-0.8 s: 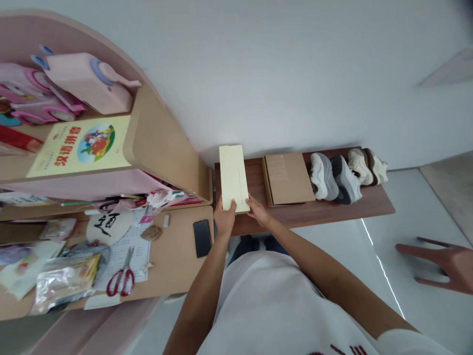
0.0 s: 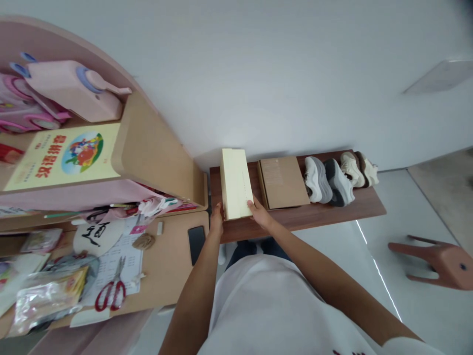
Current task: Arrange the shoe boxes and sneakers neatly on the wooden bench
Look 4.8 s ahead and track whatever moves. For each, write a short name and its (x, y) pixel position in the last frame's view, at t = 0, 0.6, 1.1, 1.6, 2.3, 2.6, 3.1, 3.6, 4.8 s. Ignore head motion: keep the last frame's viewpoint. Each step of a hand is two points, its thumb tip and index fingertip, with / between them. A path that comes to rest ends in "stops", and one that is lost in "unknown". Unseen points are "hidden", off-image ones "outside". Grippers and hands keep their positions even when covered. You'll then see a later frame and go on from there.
brown cardboard shoe box: (283, 182) (283, 182) (283, 182) (283, 182) (283, 182) (283, 182) (283, 182) (282, 181) (276, 172)
left hand: (220, 205)/(222, 204) (222, 209)/(222, 212) (216, 212)/(212, 216) (222, 211)/(215, 212) (220, 209)/(213, 210) (220, 208)/(212, 208) (265, 193)/(257, 186) (261, 187)/(263, 191) (276, 185)/(264, 179)
right hand: (248, 200)/(247, 192) (254, 199)/(258, 191) (252, 199)/(252, 196) (251, 204)/(248, 203) (249, 202)/(245, 201) (245, 203)/(248, 199) (293, 187)/(292, 179) (293, 190)/(300, 179) unknown

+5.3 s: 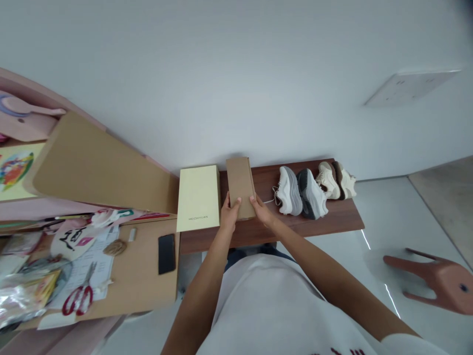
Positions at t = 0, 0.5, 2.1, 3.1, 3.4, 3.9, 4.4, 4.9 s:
white sneaker with gray sole: (289, 191) (289, 191) (289, 191) (289, 191) (289, 191) (287, 189) (281, 187) (277, 184)
white sneaker with gray sole: (312, 193) (312, 193) (312, 193) (312, 193) (312, 193) (308, 193) (303, 190) (298, 182)
left hand: (237, 197)/(231, 191) (234, 207)/(234, 208) (228, 209)/(225, 207) (248, 223)/(251, 224) (276, 211)/(275, 210) (285, 212)/(280, 206) (283, 209)/(280, 202) (283, 207)/(282, 202)

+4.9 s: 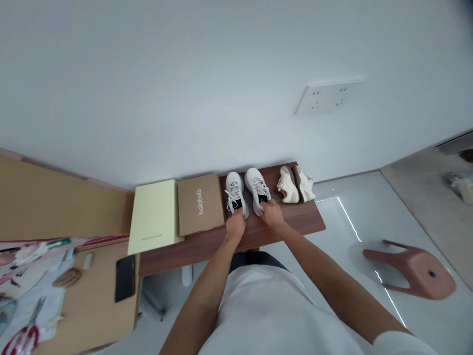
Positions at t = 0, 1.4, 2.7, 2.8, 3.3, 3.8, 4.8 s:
small cream sneaker: (288, 185) (288, 185) (288, 184) (287, 184) (283, 181) stops
left hand: (243, 217)/(243, 212) (244, 218)/(245, 208) (285, 207)/(281, 197) (285, 205)/(282, 197) (284, 200)/(284, 195) (286, 196)/(285, 189) (292, 208)/(290, 197)
right hand: (259, 211)/(260, 209) (256, 212)/(255, 208) (310, 200)/(310, 192) (308, 200)/(308, 192) (306, 196)/(303, 192) (299, 194)/(297, 192) (306, 197)/(300, 195)

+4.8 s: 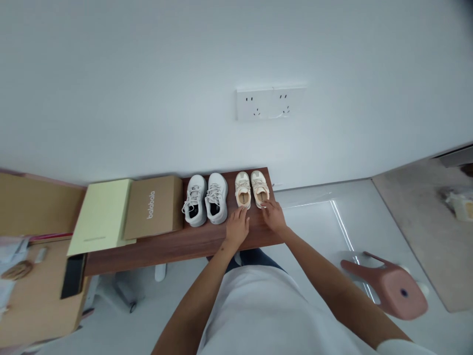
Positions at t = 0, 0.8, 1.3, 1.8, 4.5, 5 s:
small cream sneaker: (243, 190) (242, 189) (245, 194) (248, 200) stops
small cream sneaker: (260, 188) (259, 187) (266, 194) hidden (266, 200) (266, 200)
left hand: (247, 220)/(248, 208) (250, 209)/(247, 201) (243, 207)/(243, 206) (246, 213)/(248, 211) (190, 244)/(186, 237) (138, 244)/(134, 237)
right hand: (264, 209)/(260, 206) (258, 204)/(262, 199) (273, 203)/(273, 205) unknown

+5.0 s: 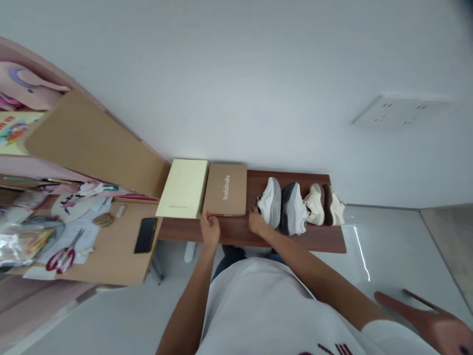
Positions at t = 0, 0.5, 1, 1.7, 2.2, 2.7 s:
left hand: (213, 219)/(208, 211) (211, 223)/(216, 216) (256, 227)/(261, 225) (260, 212)/(262, 208) (261, 215)/(264, 220) (261, 216)/(263, 220)
right hand: (247, 222)/(244, 216) (247, 227)/(246, 227) (259, 203)/(257, 203) (258, 201)/(261, 200) (257, 192)/(260, 198) (265, 202)/(269, 201)

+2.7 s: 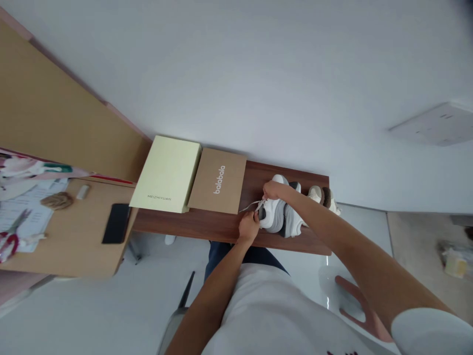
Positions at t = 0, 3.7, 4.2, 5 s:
pale yellow shoe box: (166, 174) (168, 175) (170, 174) (175, 184)
brown cardboard shoe box: (218, 180) (232, 190) stops
left hand: (256, 214)/(257, 218) (140, 201)/(138, 191) (131, 191)/(144, 189) (166, 235)/(170, 215)
right hand: (262, 201)/(266, 199) (217, 219)/(215, 225) (173, 199)/(177, 200) (187, 209)/(185, 212)

